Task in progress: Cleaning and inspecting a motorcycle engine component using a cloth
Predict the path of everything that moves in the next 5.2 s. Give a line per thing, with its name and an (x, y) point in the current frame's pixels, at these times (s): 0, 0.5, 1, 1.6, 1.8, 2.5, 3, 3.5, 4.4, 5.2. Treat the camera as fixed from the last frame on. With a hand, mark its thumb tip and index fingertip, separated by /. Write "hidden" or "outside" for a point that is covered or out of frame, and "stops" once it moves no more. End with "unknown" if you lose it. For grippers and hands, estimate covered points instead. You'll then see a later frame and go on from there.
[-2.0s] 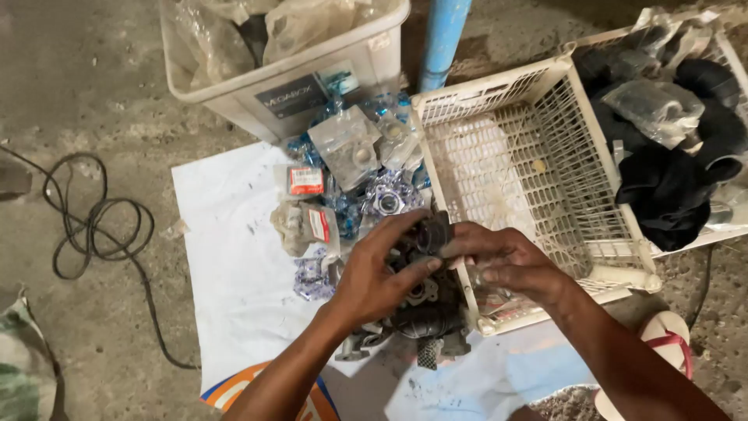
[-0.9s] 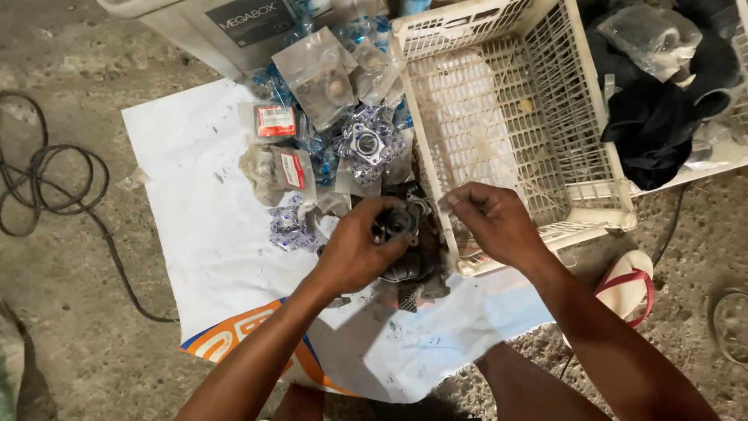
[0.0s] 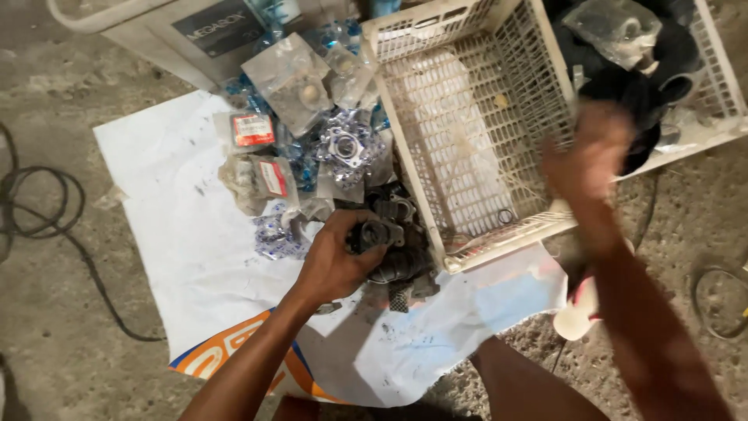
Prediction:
black cloth: (625, 103) (594, 113) hidden (378, 231) (384, 220) (391, 146) (375, 93) (399, 148) (665, 178) outside
black intake manifold with metal flange: (372, 236) (375, 230) (362, 216) (358, 214) (352, 209) (389, 212) (386, 239) stops
left hand: (379, 252)/(372, 219) (387, 245)/(383, 211) (377, 234)/(361, 198) (381, 228)/(378, 194) (367, 217)/(364, 184) (426, 213)/(412, 215) (451, 291)/(461, 258) (451, 288)/(441, 272) (464, 288)/(449, 220) (461, 285)/(454, 236)
right hand: (553, 136)/(580, 105) (618, 127)/(625, 115) (556, 132)/(539, 137) (396, 232)/(379, 191) (397, 207)/(392, 212) (401, 153)/(412, 122) (378, 97)/(388, 75) (403, 160)/(416, 140) (632, 201)/(654, 183) outside

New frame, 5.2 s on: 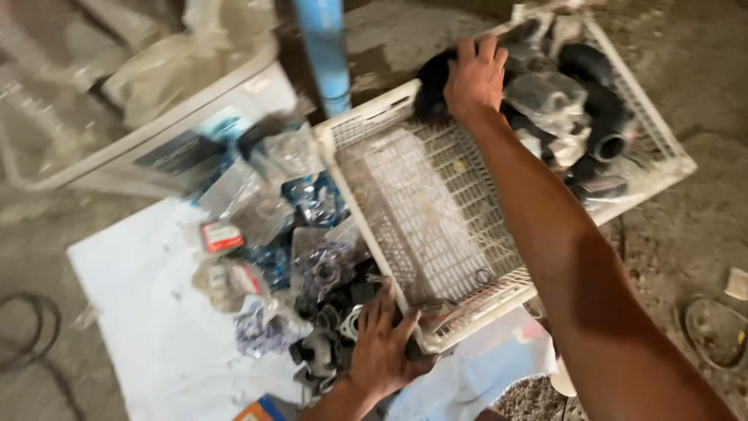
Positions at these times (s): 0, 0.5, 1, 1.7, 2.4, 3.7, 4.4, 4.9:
black cloth: (435, 84) (358, 146) (441, 174) (403, 281) (430, 261) outside outside outside
black intake manifold with metal flange: (354, 322) (354, 322) (354, 322) (357, 315) (326, 326) hidden outside outside
left hand: (434, 358)/(419, 309) (434, 358)/(418, 310) (425, 351)/(410, 294) (367, 331)/(353, 299) (347, 337)/(324, 284) unknown
right hand: (454, 70)/(456, 64) (362, 127)/(336, 112) (455, 169)/(442, 147) (414, 275)/(427, 271) (478, 260)/(443, 244) unknown

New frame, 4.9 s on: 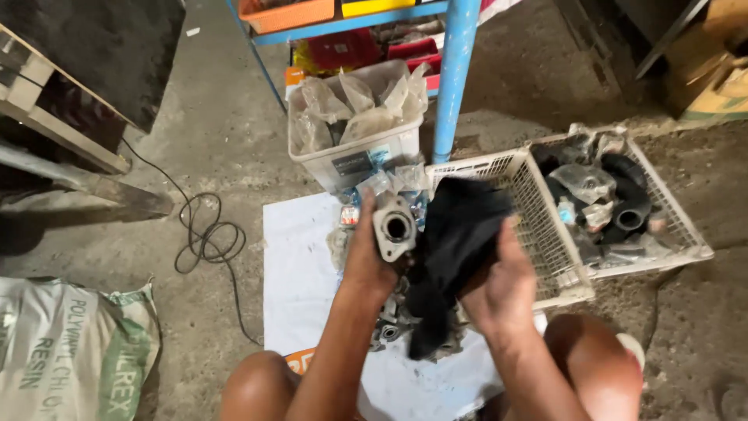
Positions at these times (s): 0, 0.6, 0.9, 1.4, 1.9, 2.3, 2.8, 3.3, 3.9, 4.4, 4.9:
black cloth: (453, 251) (429, 237) (452, 283) (438, 267) (455, 259) (434, 270) (459, 239) (463, 279) (473, 279) (474, 276) (437, 272)
black intake manifold with metal flange: (394, 229) (402, 229) (451, 246) (436, 228) (407, 231) (404, 230) (424, 235) (441, 269) (448, 267) (438, 247) (423, 247)
left hand: (373, 184)/(403, 208) (403, 213)/(414, 230) (464, 256)/(446, 233) (432, 216)/(426, 219) (373, 214)/(412, 215) (408, 230)/(423, 220) (429, 258)/(413, 220) (437, 279)/(445, 244) (453, 288)/(447, 237) (426, 238)/(432, 212) (402, 236)/(431, 229)
right hand: (512, 213)/(470, 201) (443, 257)/(427, 237) (493, 246)/(459, 257) (461, 222)/(429, 224) (463, 270)/(458, 275) (446, 259)/(438, 232) (468, 255)/(456, 218) (464, 252)/(470, 234) (476, 251)/(476, 244) (495, 251)/(496, 257) (438, 284)/(430, 255)

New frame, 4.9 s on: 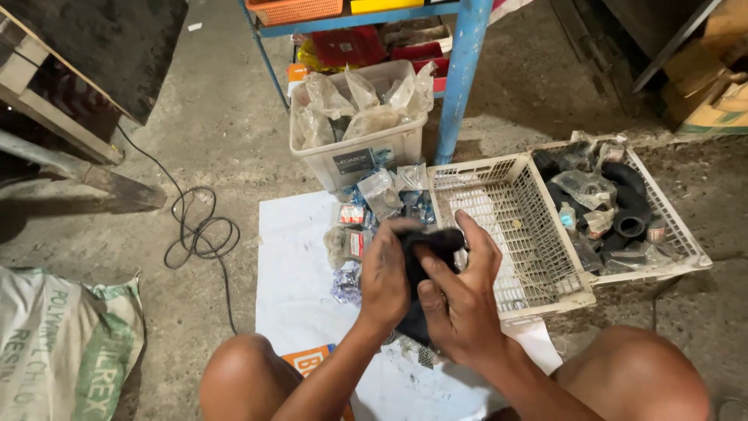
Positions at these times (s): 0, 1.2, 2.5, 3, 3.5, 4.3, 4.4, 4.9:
black cloth: (423, 275) (414, 310) (413, 276) (401, 304) (417, 284) (408, 292) (409, 288) (410, 277)
black intake manifold with metal flange: (409, 248) (408, 255) (401, 249) (390, 266) (406, 282) (392, 268) (392, 266) (399, 273)
left hand: (388, 235)/(419, 230) (382, 239)/(393, 205) (388, 229)/(410, 229) (368, 235)/(404, 227) (386, 246)/(419, 239) (376, 238)/(403, 220) (372, 235)/(400, 219) (383, 241)/(410, 226)
right hand: (423, 286)/(417, 257) (417, 289)/(421, 248) (393, 310)/(401, 252) (402, 306)/(404, 255) (407, 316)/(409, 274) (411, 318)/(404, 261) (412, 318)/(406, 260) (413, 312)/(410, 254)

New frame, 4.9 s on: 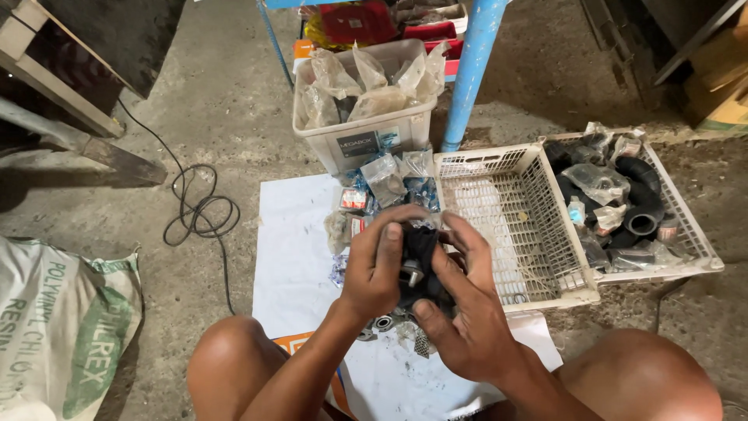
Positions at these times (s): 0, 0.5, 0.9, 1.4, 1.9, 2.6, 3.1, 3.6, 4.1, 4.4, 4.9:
black cloth: (421, 267) (415, 300) (436, 300) (433, 315) (444, 315) (448, 305) (442, 325) (444, 319) (440, 317) (444, 314) (449, 323)
black intake manifold with metal flange: (409, 262) (405, 253) (411, 251) (417, 265) (429, 268) (429, 270) (430, 271) (426, 269) (423, 264) (429, 271) (434, 273)
left hand: (394, 227)/(422, 214) (383, 222)/(418, 210) (388, 227)/(417, 211) (405, 239)/(429, 223) (422, 252)/(435, 214) (416, 243)/(430, 205) (421, 250)/(437, 215) (411, 243)/(427, 216) (402, 241)/(422, 213) (416, 252)/(429, 225) (427, 258)/(435, 230)
right hand: (422, 304)/(421, 242) (425, 283)/(431, 256) (441, 281)/(464, 262) (443, 273)/(449, 254) (448, 271)/(449, 252) (450, 270)/(456, 254) (446, 270)/(446, 248) (442, 270)/(442, 257) (455, 270)/(458, 256) (448, 277)/(449, 266) (449, 274)/(450, 260)

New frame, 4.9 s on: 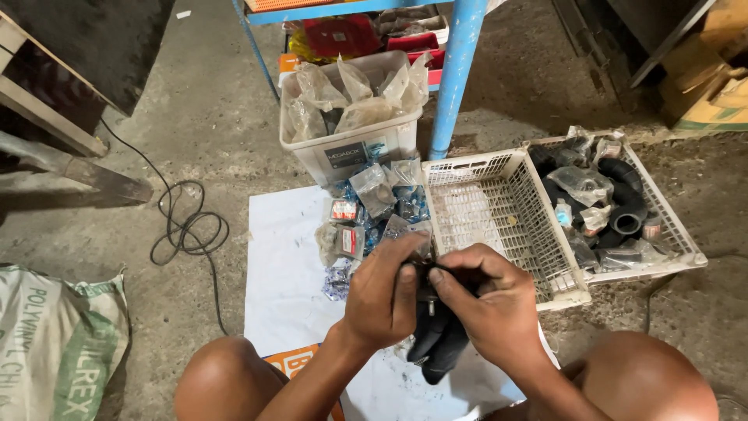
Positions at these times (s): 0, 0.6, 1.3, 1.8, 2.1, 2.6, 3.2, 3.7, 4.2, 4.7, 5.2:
black cloth: (442, 330) (437, 328) (422, 329) (427, 335) (438, 323) (417, 335) stops
black intake manifold with metal flange: (423, 281) (416, 276) (411, 283) (402, 273) (378, 260) (400, 275) (407, 272) (389, 278) (390, 271) (389, 277) (375, 271)
left hand: (415, 267)/(422, 238) (399, 256)/(413, 231) (399, 264)/(411, 238) (384, 238)/(411, 231) (358, 222)/(387, 216) (391, 241)/(404, 236) (400, 251)/(414, 250) (355, 244)/(403, 259) (361, 240)/(386, 253) (357, 242)/(380, 256) (343, 231)/(364, 248)
right hand: (439, 281)/(440, 267) (434, 284)/(437, 272) (436, 297)/(419, 281) (428, 293)/(420, 268) (434, 296)/(426, 277) (426, 310)/(423, 291) (429, 296)/(428, 280) (416, 319)/(414, 303) (407, 309)/(407, 293) (409, 310)/(407, 291) (415, 305)/(416, 292)

